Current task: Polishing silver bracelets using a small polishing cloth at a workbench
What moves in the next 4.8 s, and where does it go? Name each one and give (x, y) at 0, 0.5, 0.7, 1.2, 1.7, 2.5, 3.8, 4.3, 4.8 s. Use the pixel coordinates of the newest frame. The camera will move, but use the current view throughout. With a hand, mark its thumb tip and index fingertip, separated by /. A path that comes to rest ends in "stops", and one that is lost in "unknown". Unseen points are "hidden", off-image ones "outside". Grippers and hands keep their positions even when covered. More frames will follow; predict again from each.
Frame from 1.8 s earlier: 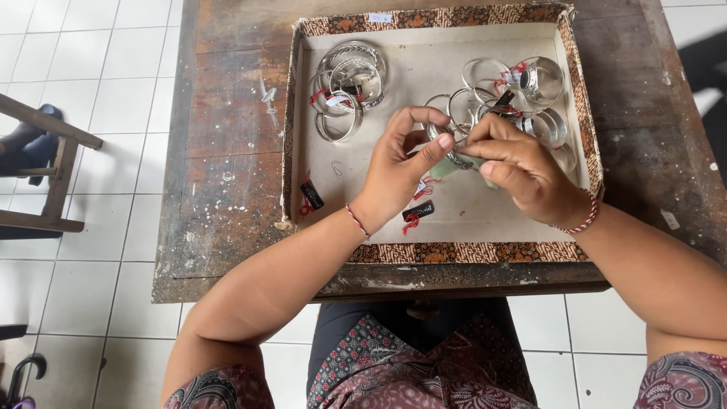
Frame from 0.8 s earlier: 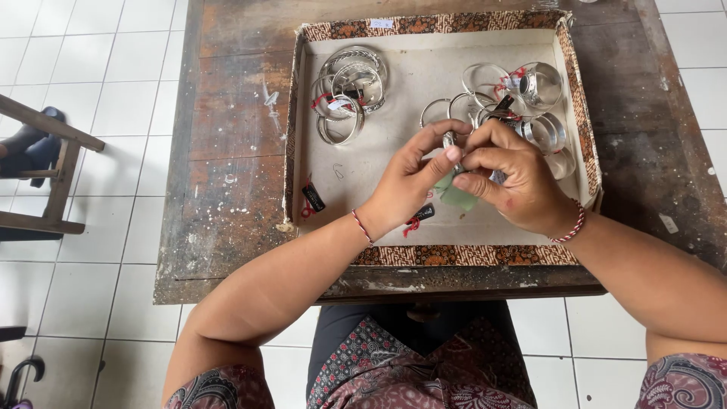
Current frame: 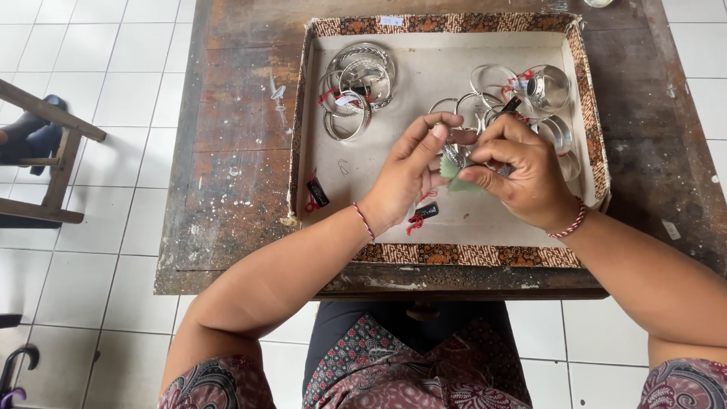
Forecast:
patterned silver bracelet: (454, 155) (453, 155) (450, 154) (459, 159) (462, 149) (464, 145) stops
small green polishing cloth: (457, 175) (455, 176) (459, 181) (463, 186) (464, 180) (468, 173) (469, 168) (467, 169) (463, 169)
left hand: (441, 129)/(458, 121) (434, 126)/(460, 124) (432, 121)/(468, 126) (444, 129)/(472, 136) (463, 149)/(466, 127) (456, 139)/(464, 117) (448, 129)/(464, 113) (458, 140)/(459, 120) (454, 138)/(457, 116)

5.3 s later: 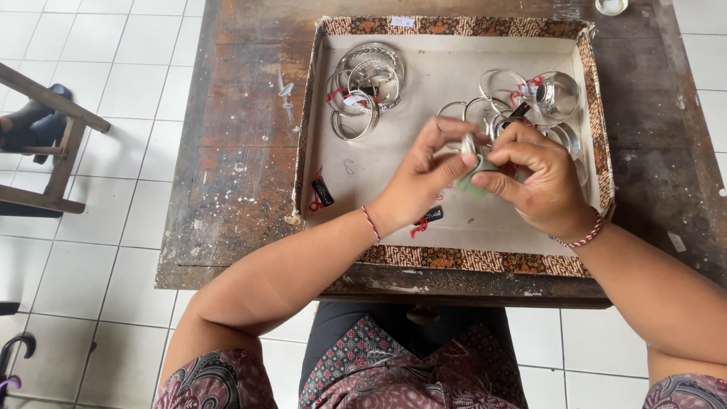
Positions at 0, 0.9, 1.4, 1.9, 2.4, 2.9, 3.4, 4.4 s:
left hand: (474, 156)/(475, 125) (466, 147)/(481, 137) (473, 156)/(475, 134) (467, 147)/(468, 121) (477, 157)/(476, 132) (474, 156)/(471, 132) (464, 145)/(457, 116) (457, 143)/(469, 127)
right hand: (473, 176)/(487, 174) (479, 170)/(491, 179) (474, 174)/(486, 178) (473, 169)/(484, 174) (474, 164)/(492, 177) (473, 161)/(494, 177) (475, 164)/(482, 178) (468, 172)/(483, 179)

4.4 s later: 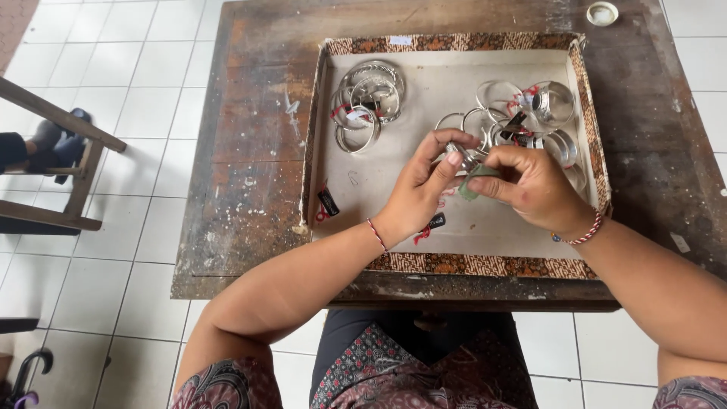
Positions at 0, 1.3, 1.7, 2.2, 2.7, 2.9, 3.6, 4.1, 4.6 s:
patterned silver bracelet: (462, 158) (464, 158) (462, 158) (469, 170) stops
small green polishing cloth: (475, 182) (482, 175) (477, 177) (486, 158) (487, 180) stops
left hand: (454, 153)/(466, 137) (459, 155)/(472, 143) (450, 148)/(465, 141) (456, 152)/(467, 142) (465, 161)/(477, 150) stops
right hand: (467, 180)/(482, 186) (469, 183)/(477, 176) (468, 179)/(473, 176) (505, 138)/(485, 159) (467, 191)/(476, 183) (471, 181)/(481, 187) (470, 189)/(481, 185) stops

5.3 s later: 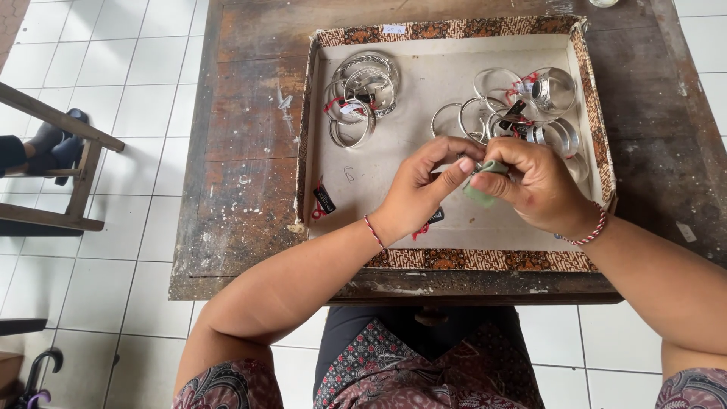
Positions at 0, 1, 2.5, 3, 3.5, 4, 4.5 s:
small green polishing cloth: (484, 184) (483, 187) (494, 156) (469, 167) (461, 184) (463, 188) (463, 181)
left hand: (470, 156)/(479, 150) (473, 160)/(476, 146) (453, 140)/(466, 141) (454, 150)/(463, 140) (456, 147)/(466, 138) (452, 143)/(469, 136) (459, 143)/(470, 135)
right hand: (473, 176)/(491, 185) (473, 180)/(492, 188) (511, 152)/(481, 127) (481, 168)/(510, 141) (469, 174)/(473, 174) (470, 172)/(483, 186) (468, 177)/(482, 174)

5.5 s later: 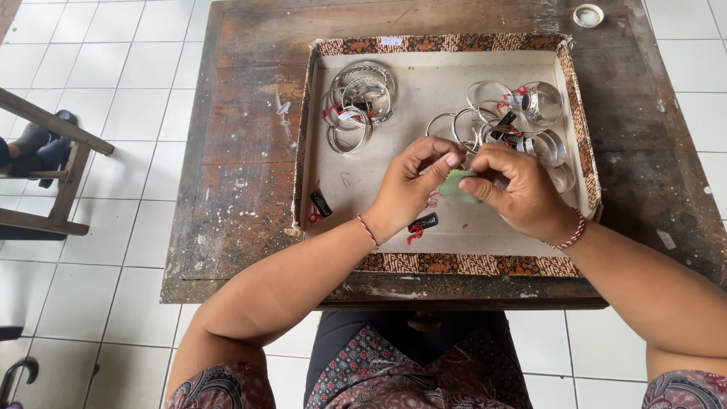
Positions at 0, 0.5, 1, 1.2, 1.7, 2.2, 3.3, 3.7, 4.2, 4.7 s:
small green polishing cloth: (457, 185) (467, 181) (479, 170) (473, 193) (470, 184) (462, 184) (472, 171) (473, 186) (475, 192) (473, 194)
left hand: (456, 153)/(460, 156) (461, 159)/(458, 170) (463, 163)/(461, 179) (457, 155)/(458, 171) (447, 149)/(451, 164) (444, 148)/(447, 165) (443, 147)/(447, 161) (453, 154)/(451, 174) (451, 155)/(452, 178) (460, 159)/(456, 179)
right hand: (462, 178)/(472, 186) (466, 174)/(475, 179) (492, 150)/(498, 148) (477, 167)/(471, 171) (484, 163)/(477, 159) (470, 172)/(467, 175) (473, 161)/(475, 147) (474, 174)/(471, 168) (473, 181)/(475, 183) (468, 179)/(475, 188)

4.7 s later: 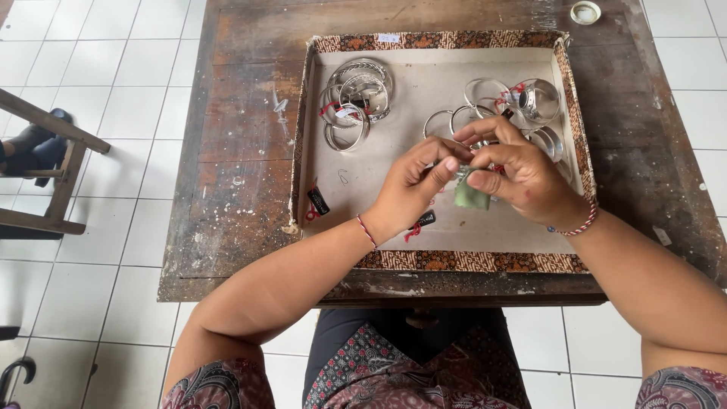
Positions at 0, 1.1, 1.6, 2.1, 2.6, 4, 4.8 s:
small green polishing cloth: (471, 191) (468, 192) (482, 184) (474, 195) (464, 183) (478, 177) (478, 168)
left hand: (458, 155)/(455, 176) (462, 156)/(457, 176) (449, 150)/(450, 174) (465, 170)/(457, 185) (450, 149)/(443, 169) (446, 144)/(460, 160) (452, 161)/(458, 165)
right hand: (467, 176)/(473, 185) (464, 174)/(472, 190) (476, 172)/(479, 177) (460, 175)/(471, 189) (482, 170)/(463, 161) (479, 167)/(481, 176) (490, 151)/(492, 172)

